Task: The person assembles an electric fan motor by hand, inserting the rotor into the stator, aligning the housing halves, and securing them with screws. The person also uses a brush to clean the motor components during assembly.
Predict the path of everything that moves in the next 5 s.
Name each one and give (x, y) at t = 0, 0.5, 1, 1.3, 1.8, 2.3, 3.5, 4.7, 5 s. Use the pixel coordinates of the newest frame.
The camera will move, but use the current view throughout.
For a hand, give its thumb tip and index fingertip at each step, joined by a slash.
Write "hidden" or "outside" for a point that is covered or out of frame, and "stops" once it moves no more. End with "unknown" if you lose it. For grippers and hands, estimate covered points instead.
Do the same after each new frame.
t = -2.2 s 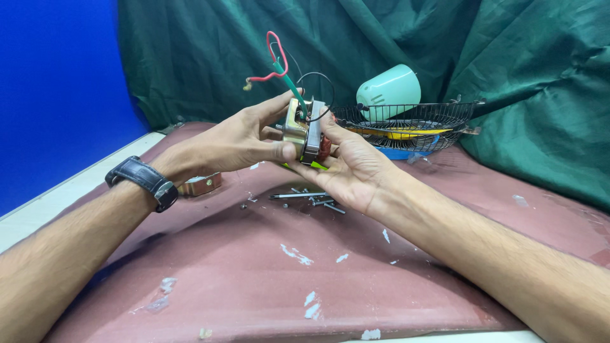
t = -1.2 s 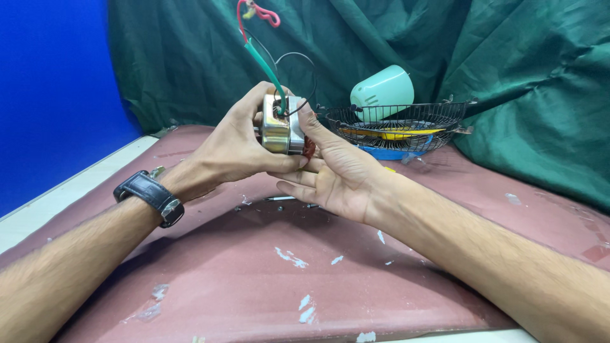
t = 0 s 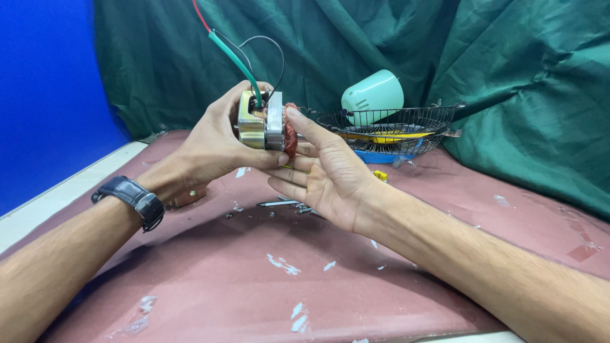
fan motor with copper windings and wires: (268, 122) (274, 126) (278, 127) (281, 128) (274, 129) (270, 125) (255, 130) (257, 134) (256, 138)
left hand: (282, 164)/(277, 100) (280, 168)/(281, 109) (281, 169)/(285, 103) (281, 171)/(286, 101) (280, 172)/(285, 109) (290, 163)/(278, 119) (274, 111)/(284, 118) (256, 87)/(275, 113) (252, 94)/(275, 119)
right hand: (296, 109)/(271, 145) (302, 111)/(270, 146) (304, 114)/(269, 143) (308, 117)/(275, 138) (300, 116)/(270, 147) (300, 113)/(269, 147) (271, 140)/(276, 119) (274, 153)/(274, 127) (280, 139)/(274, 133)

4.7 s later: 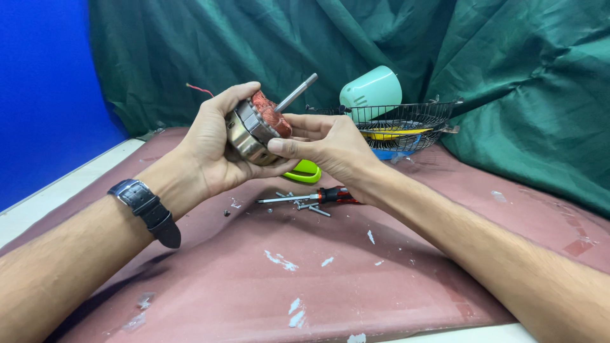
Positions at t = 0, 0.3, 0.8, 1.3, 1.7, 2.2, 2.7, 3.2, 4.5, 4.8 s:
fan motor with copper windings and wires: (255, 130) (255, 133) (255, 139) (221, 129) (224, 117) (232, 120) (238, 129) (239, 129) (232, 130) (229, 127)
left hand: (254, 82)/(274, 108) (250, 90)/(274, 115) (254, 94)/(282, 117) (222, 84)/(231, 103) (202, 71)/(248, 98) (203, 74)/(265, 104) (216, 86)/(268, 100) (222, 89)/(262, 108) (222, 92)/(255, 110) (219, 90)/(253, 107)
right hand: (274, 148)/(273, 122) (279, 134)/(273, 129) (274, 154)/(265, 130) (262, 189)/(269, 171) (239, 158)/(270, 99) (240, 146)/(264, 85) (260, 124)/(254, 110) (259, 120)/(262, 112) (268, 118)/(282, 131) (264, 122)/(281, 132)

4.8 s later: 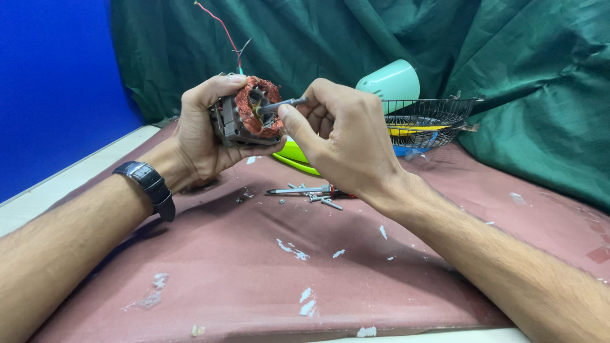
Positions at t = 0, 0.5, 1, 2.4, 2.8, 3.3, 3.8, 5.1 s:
fan motor with copper windings and wires: (248, 113) (228, 105) (204, 98) (232, 112) (235, 112) (238, 111) (235, 112) (251, 118)
brass-colored motor end cover: (203, 183) (203, 183) (203, 183) (321, 114) (314, 132) (327, 109) (346, 99) (312, 116)
left hand: (239, 75)/(271, 94) (216, 67)/(243, 84) (190, 58)/(215, 76) (224, 73)/(246, 90) (230, 72)/(253, 93) (233, 73)/(255, 93) (230, 73)/(251, 90) (270, 88)/(265, 99)
right hand: (283, 108)/(300, 120) (227, 198)/(239, 186) (186, 225)/(198, 201) (324, 97)/(312, 98) (299, 124)/(297, 120) (322, 81)/(317, 98) (368, 69)/(330, 108) (315, 112)/(307, 115)

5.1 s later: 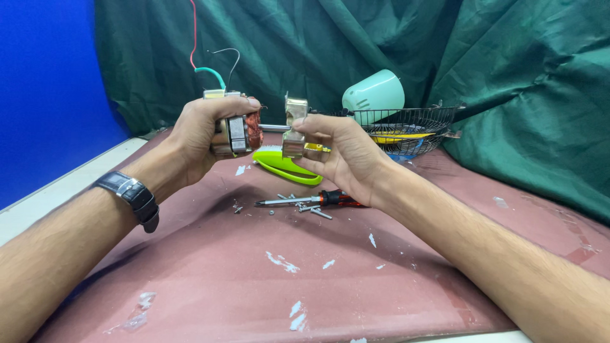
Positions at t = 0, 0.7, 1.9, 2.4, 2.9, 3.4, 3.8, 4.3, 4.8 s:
fan motor with copper windings and wires: (235, 129) (247, 131) (256, 137) (250, 134) (256, 133) (256, 136) stops
brass-colored motor end cover: (295, 127) (283, 133) (285, 139) (278, 136) (281, 134) (282, 138) stops
left hand: (254, 99)/(249, 110) (267, 112)/(267, 109) (281, 124)/(273, 116) (274, 115)/(287, 112) (281, 121)/(272, 109) (281, 126)/(282, 116) (279, 134)/(287, 122) (283, 134)/(293, 123) (282, 129)/(293, 129)
right hand: (298, 122)/(291, 125) (293, 109)/(277, 119) (305, 96)/(277, 127) (289, 117)/(269, 133) (295, 107)/(272, 133) (291, 115)/(274, 134) (291, 125)/(276, 144) (291, 107)/(278, 153) (292, 117)/(276, 151)

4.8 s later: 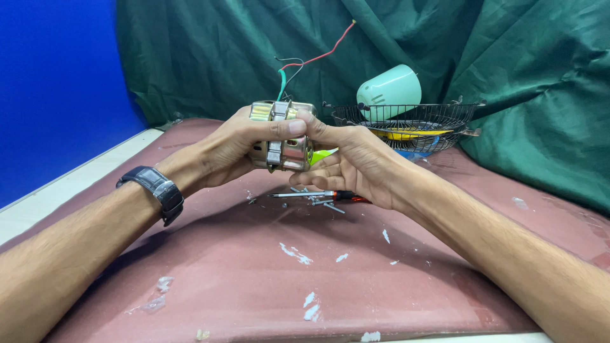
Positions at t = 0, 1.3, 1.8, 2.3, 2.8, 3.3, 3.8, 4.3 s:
fan motor with copper windings and wires: (273, 136) (269, 123) (271, 125) (272, 123) (270, 125) (274, 127) (288, 119) (290, 133)
brass-colored motor end cover: (298, 138) (293, 111) (296, 111) (293, 105) (280, 105) (280, 103) (294, 96) (291, 108)
left hand: (300, 126)/(311, 126) (270, 90)/(299, 103) (270, 81)/(306, 103) (260, 80)/(301, 92) (245, 83)/(277, 92) (252, 88)/(287, 99) (266, 76)/(320, 107) (267, 85)/(294, 136)
right hand: (311, 113)/(293, 147) (285, 149)/(318, 77) (276, 148)/(288, 106) (278, 138)/(289, 95) (264, 155)/(303, 73) (272, 161)/(289, 86) (297, 148)/(308, 81) (300, 156)/(297, 94)

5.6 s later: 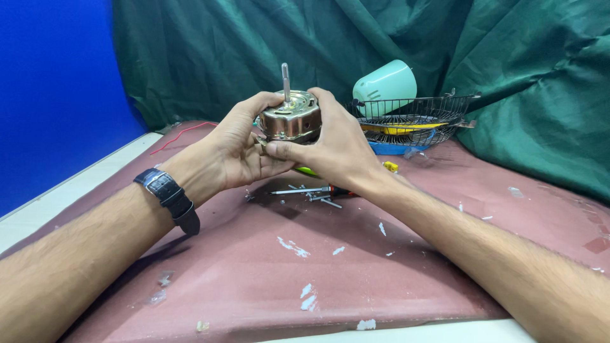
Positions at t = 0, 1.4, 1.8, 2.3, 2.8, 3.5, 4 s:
fan motor with copper windings and wires: (289, 135) (298, 144) (301, 146) (313, 130) (317, 114) (313, 110) (310, 109)
brass-colored motor end cover: (290, 114) (302, 118) (303, 118) (319, 105) (327, 90) (323, 85) (321, 85)
left hand: (278, 95)/(290, 128) (288, 98)/(302, 133) (289, 94)/(309, 137) (289, 121)/(305, 129) (304, 103)/(299, 131) (301, 99)/(310, 119) (295, 94)/(305, 111)
right hand: (273, 151)/(304, 95) (280, 138)/(302, 112) (282, 136)/(311, 113) (302, 107)/(322, 105) (328, 84)/(314, 94) (325, 83)/(313, 90) (309, 92)/(300, 94)

